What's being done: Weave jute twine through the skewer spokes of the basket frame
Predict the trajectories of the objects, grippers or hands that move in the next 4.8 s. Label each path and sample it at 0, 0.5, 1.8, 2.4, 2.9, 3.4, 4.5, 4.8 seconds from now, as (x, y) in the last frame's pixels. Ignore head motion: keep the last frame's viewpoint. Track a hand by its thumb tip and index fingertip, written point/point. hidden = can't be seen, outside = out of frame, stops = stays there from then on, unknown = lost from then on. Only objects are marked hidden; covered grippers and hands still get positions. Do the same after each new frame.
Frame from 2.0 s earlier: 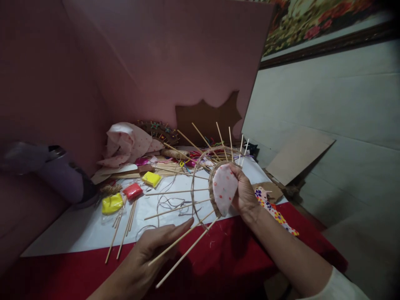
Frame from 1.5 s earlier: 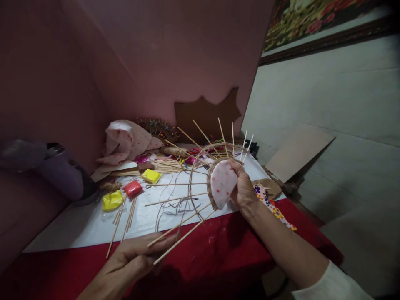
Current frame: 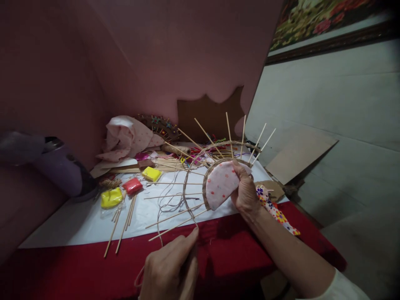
semicircular basket frame with skewer spokes: (216, 180) (219, 179) (217, 181) (217, 181) (217, 181) hidden (212, 185) (210, 187)
jute twine strand: (178, 229) (174, 223) (174, 214) (176, 209) (172, 207) (163, 216) (192, 207) (191, 210)
left hand: (191, 256)/(201, 231) (189, 248)/(200, 224) (190, 226)/(197, 228) (183, 214)/(180, 223) (162, 225)/(167, 215) (153, 228)/(150, 195) (184, 203)/(183, 208) unknown

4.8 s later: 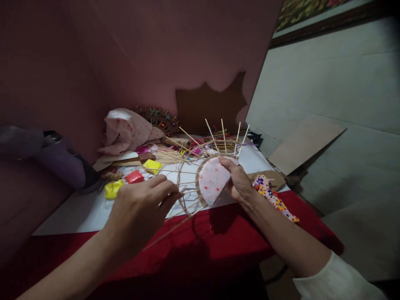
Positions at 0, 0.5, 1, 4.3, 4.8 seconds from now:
semicircular basket frame with skewer spokes: (209, 177) (209, 174) (210, 168) (285, 139) (288, 140)
jute twine strand: (190, 198) (187, 204) (183, 187) hidden hidden
right hand: (219, 158)/(221, 159) (221, 156)/(223, 158) (224, 155)/(219, 158) (256, 140)/(254, 139) (261, 140)/(255, 140)

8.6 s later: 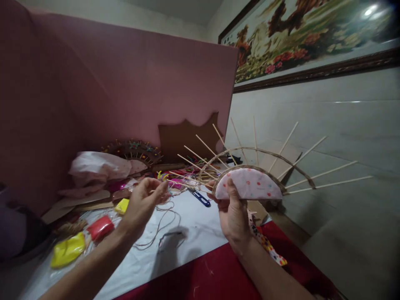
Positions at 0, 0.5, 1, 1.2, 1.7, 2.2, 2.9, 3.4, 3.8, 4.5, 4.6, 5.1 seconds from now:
semicircular basket frame with skewer spokes: (249, 177) (222, 181) (207, 180) (204, 186) (199, 191) (197, 190) (198, 194) (198, 193) (199, 192) stops
jute twine strand: (157, 212) (133, 233) (143, 243) (148, 235) (146, 233) (147, 234) (147, 236) (148, 237) (147, 236) (148, 234) stops
left hand: (169, 182)/(163, 186) (174, 224)/(178, 228) (147, 216)/(140, 220) (149, 219)/(146, 217) (157, 220)/(156, 225) (158, 223)/(154, 228) (159, 225)/(161, 230) (157, 224)/(160, 234) (155, 222)/(158, 236) (155, 218)/(157, 234) (157, 220)/(159, 230) (160, 223)/(158, 227)
right hand: (229, 181)/(228, 176) (208, 188)/(204, 186) (188, 191)/(191, 184) (185, 197)/(190, 185) (187, 198)/(183, 195) (184, 199)/(180, 199) (184, 202)/(173, 203) (184, 201)/(170, 200) (185, 201)/(174, 195) (186, 200)/(173, 194) (187, 199)/(175, 192) (192, 195)/(174, 202)

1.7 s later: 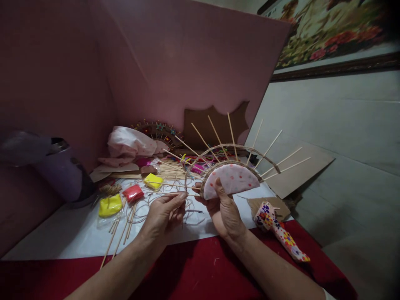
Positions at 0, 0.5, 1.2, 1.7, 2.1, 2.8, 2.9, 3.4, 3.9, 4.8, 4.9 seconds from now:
left hand: (188, 193)/(185, 197) (190, 195)/(184, 200) (191, 197)/(190, 203) (189, 196)/(189, 206) (187, 194)/(188, 206) (186, 191)/(186, 205) (189, 193)/(188, 203) (191, 196)/(187, 200) (191, 194)/(189, 203) (189, 202)/(191, 202) (189, 205)/(192, 204)
right hand: (218, 178)/(210, 176) (215, 179)/(208, 179) (215, 182)/(202, 182) (215, 181)/(199, 178) (216, 181)/(202, 175) (216, 181)/(201, 174) (218, 180)/(203, 172) (222, 177)/(203, 180) (221, 178)/(203, 181) stops

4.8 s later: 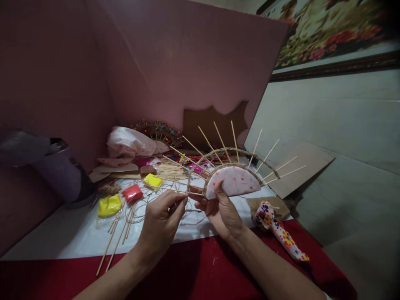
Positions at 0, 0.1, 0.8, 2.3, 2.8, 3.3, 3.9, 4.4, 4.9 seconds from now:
semicircular basket frame with skewer spokes: (230, 175) (230, 175) (230, 175) (233, 173) (230, 175) (228, 173) (228, 175) (222, 174) (219, 177)
jute twine strand: (172, 200) (172, 200) (171, 196) hidden (174, 189) (175, 199) (173, 204) (180, 202) (182, 203)
right hand: (218, 178)/(202, 183) (218, 179)/(200, 184) (217, 179)/(205, 183) (224, 177)/(211, 181) (222, 177)/(202, 184) (219, 178)/(208, 181) (220, 178)/(208, 181) (220, 180)/(206, 184) (217, 181)/(200, 188)

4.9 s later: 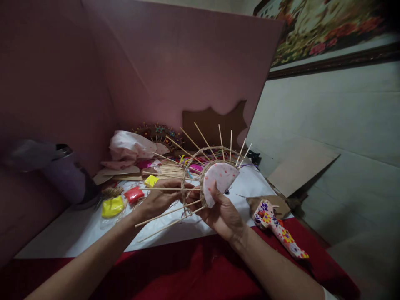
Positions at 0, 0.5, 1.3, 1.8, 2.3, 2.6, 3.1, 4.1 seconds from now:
semicircular basket frame with skewer spokes: (216, 177) (217, 178) (221, 176) (223, 176) (226, 175) stops
left hand: (188, 192)/(191, 189) (185, 193)/(185, 193) (188, 203)/(189, 206) (189, 204)/(189, 205) (187, 200)/(189, 197) (189, 201)/(191, 201) (190, 199)/(188, 210) (187, 195)/(186, 195)
right hand: (213, 180)/(198, 188) (214, 180)/(197, 187) (214, 179)/(202, 184) (218, 177)/(203, 183) stops

